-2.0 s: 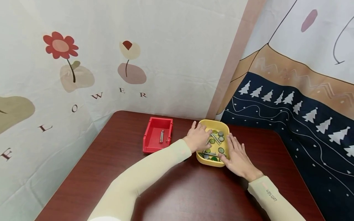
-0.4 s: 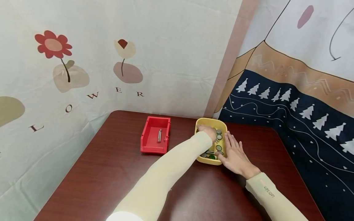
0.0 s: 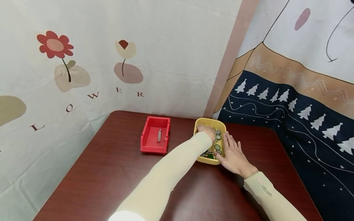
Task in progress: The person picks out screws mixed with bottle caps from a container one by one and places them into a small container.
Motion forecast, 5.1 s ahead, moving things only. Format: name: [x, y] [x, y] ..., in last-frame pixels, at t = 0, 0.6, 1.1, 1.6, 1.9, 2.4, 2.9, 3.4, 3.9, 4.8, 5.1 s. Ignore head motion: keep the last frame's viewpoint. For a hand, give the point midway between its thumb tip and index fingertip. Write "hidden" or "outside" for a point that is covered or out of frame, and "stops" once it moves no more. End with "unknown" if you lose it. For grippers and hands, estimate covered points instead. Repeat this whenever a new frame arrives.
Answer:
long silver screw: hidden hidden hidden hidden [208, 134] [205, 132] [197, 128] [186, 125] [176, 122] [162, 127] [162, 131]
left hand: [208, 137] [208, 143] [206, 140] [204, 137] [204, 136] [201, 134] [194, 131] [183, 127] [173, 124] [158, 128] [158, 129]

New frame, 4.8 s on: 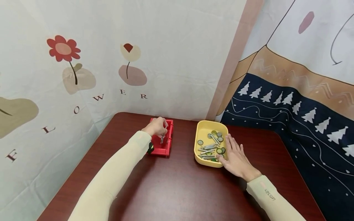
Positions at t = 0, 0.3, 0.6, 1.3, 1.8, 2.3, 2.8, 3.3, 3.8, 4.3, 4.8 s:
long silver screw: [165, 129] [165, 132] [166, 136] stops
left hand: [162, 130] [162, 130] [161, 129] [172, 124] [189, 128] [203, 132] [209, 138] [209, 146] [205, 149] [206, 145] [204, 145]

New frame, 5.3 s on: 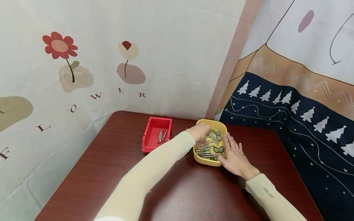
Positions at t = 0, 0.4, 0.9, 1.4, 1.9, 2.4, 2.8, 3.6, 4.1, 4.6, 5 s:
long silver screw: hidden [206, 134] [200, 130] [188, 126] [179, 124] [170, 124] [164, 127] [163, 133] stops
left hand: [202, 142] [203, 138] [198, 132] [186, 129] [177, 126] [168, 126] [161, 127] [162, 129] [163, 125] [171, 123] [190, 128]

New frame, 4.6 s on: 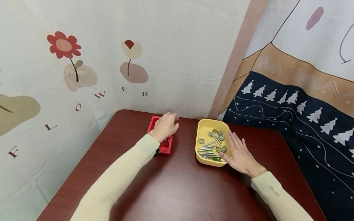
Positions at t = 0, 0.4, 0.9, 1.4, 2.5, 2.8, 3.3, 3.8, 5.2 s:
long silver screw: [217, 138] [217, 138] [217, 138] hidden hidden hidden [216, 135] [212, 134] [191, 131]
left hand: [174, 122] [193, 128] [210, 135] [215, 140] [214, 140] [211, 138] [213, 137] [212, 136] [189, 129]

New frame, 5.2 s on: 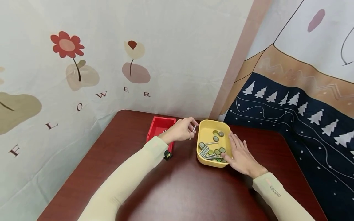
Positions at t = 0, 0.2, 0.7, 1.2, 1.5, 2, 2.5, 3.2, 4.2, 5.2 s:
long silver screw: [193, 131] [190, 131] [179, 128] [170, 127] [167, 129] [167, 132] stops
left hand: [191, 130] [187, 130] [176, 128] [167, 126] [164, 126] [163, 128] [164, 125] [181, 125] [208, 146] [206, 149]

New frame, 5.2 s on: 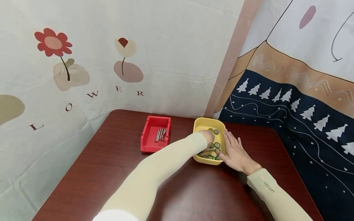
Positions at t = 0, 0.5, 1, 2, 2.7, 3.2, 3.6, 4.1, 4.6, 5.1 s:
long silver screw: hidden hidden hidden [196, 138] [189, 134] [180, 132] [172, 131] [164, 130] [162, 132] [163, 133]
left hand: [202, 147] [202, 145] [201, 142] [198, 137] [189, 132] [180, 131] [172, 129] [163, 125] [158, 127] [158, 129]

